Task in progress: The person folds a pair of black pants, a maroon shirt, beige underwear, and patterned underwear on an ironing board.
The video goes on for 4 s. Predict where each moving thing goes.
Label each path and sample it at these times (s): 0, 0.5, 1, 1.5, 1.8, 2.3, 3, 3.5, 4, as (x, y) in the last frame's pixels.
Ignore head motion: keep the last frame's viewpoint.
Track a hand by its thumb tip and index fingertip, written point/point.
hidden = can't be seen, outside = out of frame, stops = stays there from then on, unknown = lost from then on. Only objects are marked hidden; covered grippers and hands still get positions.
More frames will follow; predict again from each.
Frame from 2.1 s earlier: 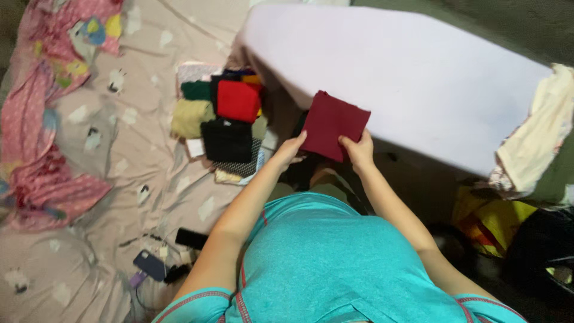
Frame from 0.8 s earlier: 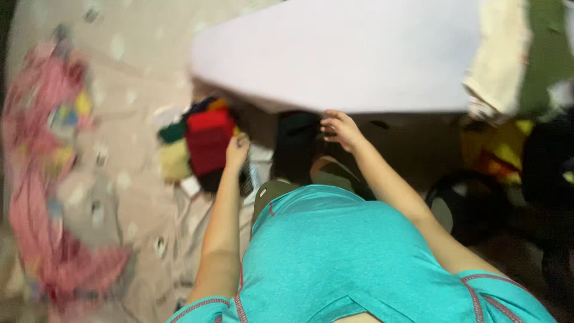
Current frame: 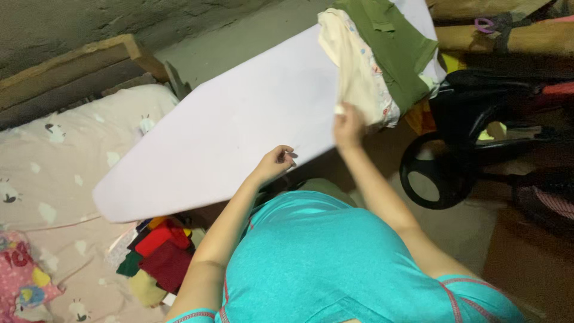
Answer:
beige underwear: (352, 67) (258, 122) (237, 137) (232, 87) (237, 118) (251, 132) (255, 138) (257, 136) (248, 130)
left hand: (292, 162)/(294, 151) (240, 162)/(239, 152) (204, 190)/(190, 184) (117, 162)/(115, 159) (102, 187)/(108, 176) (159, 139)/(167, 140) (233, 142)/(217, 126) (223, 133)/(204, 120) (263, 173)/(254, 150)
right hand: (337, 112)/(340, 106) (269, 153)/(260, 141) (293, 115)/(289, 111) (316, 23)/(319, 16) (353, 57)/(356, 52) (303, 64)/(298, 58) (266, 121)/(262, 100) (277, 99)/(285, 77) (264, 166)/(255, 144)

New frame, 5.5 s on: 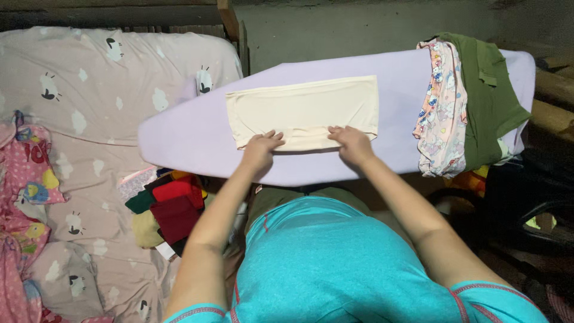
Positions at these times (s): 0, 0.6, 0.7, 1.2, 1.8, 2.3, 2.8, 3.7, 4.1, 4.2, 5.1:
beige underwear: (303, 112) (304, 100) (306, 98) (306, 102) (310, 96) (295, 130) (284, 136) (290, 133) (285, 138) (287, 139) (275, 143)
left hand: (267, 148)/(280, 138) (253, 106)/(255, 102) (281, 114)/(284, 104) (270, 121)/(263, 101) (249, 111)/(249, 103) (258, 139)/(262, 133) (241, 133)/(256, 130) (255, 142)/(260, 136) (263, 141)/(275, 140) (263, 141)/(274, 141) (272, 148)/(270, 146)
right hand: (343, 143)/(330, 135) (355, 91)/(357, 82) (324, 105)/(321, 91) (328, 107)/(333, 86) (376, 93)/(381, 92) (333, 122)/(337, 116) (319, 132)/(325, 110) (331, 125)/(341, 121) (293, 138)/(291, 130) (279, 159)/(273, 145) (297, 136)/(310, 123)

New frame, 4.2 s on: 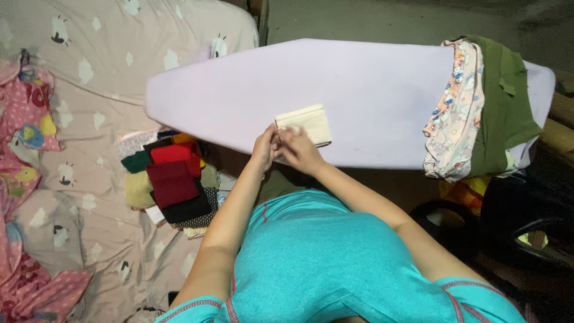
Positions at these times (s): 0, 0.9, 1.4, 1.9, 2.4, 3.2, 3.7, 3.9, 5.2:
beige underwear: (304, 125) (296, 128) (212, 182) (188, 230) stops
pink patterned underwear: (455, 109) (455, 109) (455, 109) (455, 109) (455, 109) (450, 151) (429, 170) (394, 186) (398, 144)
left hand: (273, 127)/(284, 129) (281, 135)/(279, 133) (200, 181)/(195, 179) (185, 197)/(184, 191) (245, 162)/(248, 156) (345, 176)/(348, 172) (343, 180)/(351, 170) (324, 179)/(340, 171) (401, 184)/(430, 166)
right hand: (288, 146)/(284, 131) (308, 127)/(323, 117) (238, 181)/(235, 178) (232, 187)/(227, 177) (342, 176)/(343, 171) (402, 162)/(400, 157) (357, 188)/(361, 169) (373, 198)/(369, 184) (422, 195)/(467, 162)

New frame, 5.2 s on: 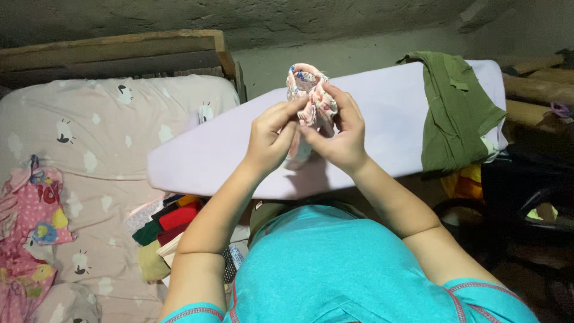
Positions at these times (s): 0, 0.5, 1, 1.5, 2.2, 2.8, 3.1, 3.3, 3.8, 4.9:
pink patterned underwear: (310, 108) (319, 138) (295, 123) (284, 111) (307, 120) (309, 137) (310, 138) (308, 142) (310, 143) (306, 159)
left hand: (294, 122)/(306, 99) (322, 132)/(331, 105) (297, 108)/(306, 92) (261, 98)/(269, 88) (238, 155)/(239, 146) (275, 157)/(273, 150) (287, 148)/(271, 127) (287, 151)/(267, 132) (263, 131)/(264, 126) (289, 155)/(276, 134)
right hand: (310, 125)/(324, 86) (332, 119)/(339, 109) (315, 152)/(310, 138) (314, 125)/(314, 117) (358, 152)/(355, 148) (331, 144)/(326, 136) (283, 138)/(278, 122) (296, 128)/(290, 113) (345, 106)/(342, 98) (304, 149)/(304, 132)

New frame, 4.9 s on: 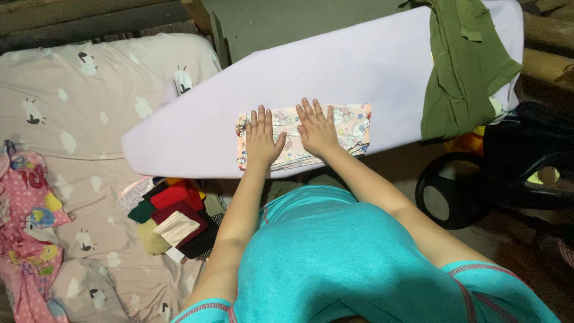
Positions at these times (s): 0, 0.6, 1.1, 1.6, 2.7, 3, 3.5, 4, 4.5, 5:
pink patterned underwear: (303, 136) (306, 136) (288, 136) (291, 135) (292, 124) (276, 130) (276, 138) (275, 126) (277, 148) (228, 202)
left hand: (284, 133)/(267, 111) (289, 134)/(278, 113) (326, 122)/(324, 113) (311, 140)/(294, 111) (306, 128)/(306, 106) (300, 116)/(296, 109) (258, 133)/(248, 126) (272, 141)/(259, 142) (267, 164)/(271, 164) (213, 206)/(200, 203)
right hand: (300, 126)/(298, 106) (349, 122)/(358, 101) (344, 128)/(360, 104) (320, 122)/(322, 99) (324, 131)/(340, 102) (301, 133)/(304, 108) (267, 146)/(267, 123) (276, 131)/(287, 108) (293, 155)/(304, 137) (243, 196)/(241, 174)

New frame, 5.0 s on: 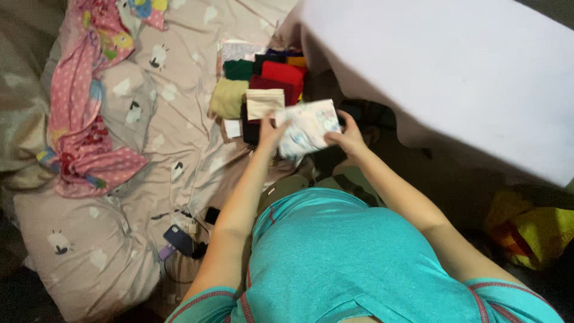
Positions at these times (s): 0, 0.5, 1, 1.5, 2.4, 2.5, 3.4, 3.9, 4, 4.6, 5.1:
pink patterned underwear: (308, 127) (288, 147) stops
olive green shirt: outside outside outside outside outside outside outside (548, 73) (474, 115) (439, 29) outside
left hand: (290, 121)/(278, 110) (240, 98)/(222, 78) (294, 131)/(296, 127) (395, 141)/(399, 140) (443, 143)/(449, 142) (491, 160)/(515, 146) outside (330, 32)/(341, 25) (323, 88)/(325, 81) outside outside
right hand: (328, 133)/(337, 112) (301, 116)/(307, 94) (365, 142)/(366, 134) (458, 169)/(458, 164) (548, 186)/(546, 188) (567, 196)/(568, 195) outside outside outside outside outside

